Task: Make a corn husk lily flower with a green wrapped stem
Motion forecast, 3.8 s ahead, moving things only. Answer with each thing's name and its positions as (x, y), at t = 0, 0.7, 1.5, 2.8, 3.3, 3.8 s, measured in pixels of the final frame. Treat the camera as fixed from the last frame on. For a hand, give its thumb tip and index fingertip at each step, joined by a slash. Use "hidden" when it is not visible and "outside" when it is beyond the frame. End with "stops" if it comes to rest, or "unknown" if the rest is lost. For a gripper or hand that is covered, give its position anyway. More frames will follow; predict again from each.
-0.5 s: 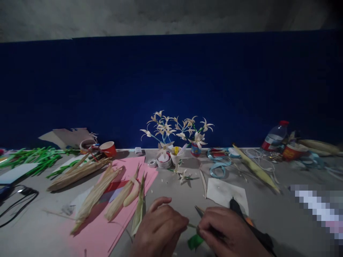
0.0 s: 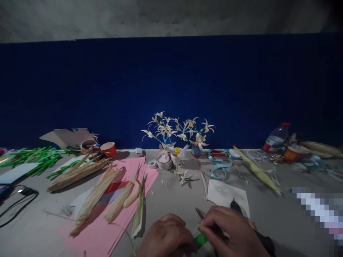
small corn husk strip: (195, 231) (191, 220) (193, 225) (191, 219) (190, 222) (190, 224)
left hand: (188, 236)/(193, 251) (191, 223)/(191, 221) (192, 224)/(190, 230) (188, 214)/(190, 224) (189, 220)/(188, 226) (189, 224)/(187, 230)
right hand: (203, 225)/(204, 235) (199, 231)/(192, 233) (197, 226)/(195, 230) (196, 224)/(194, 233) (192, 226)/(193, 225) (189, 229)/(193, 228)

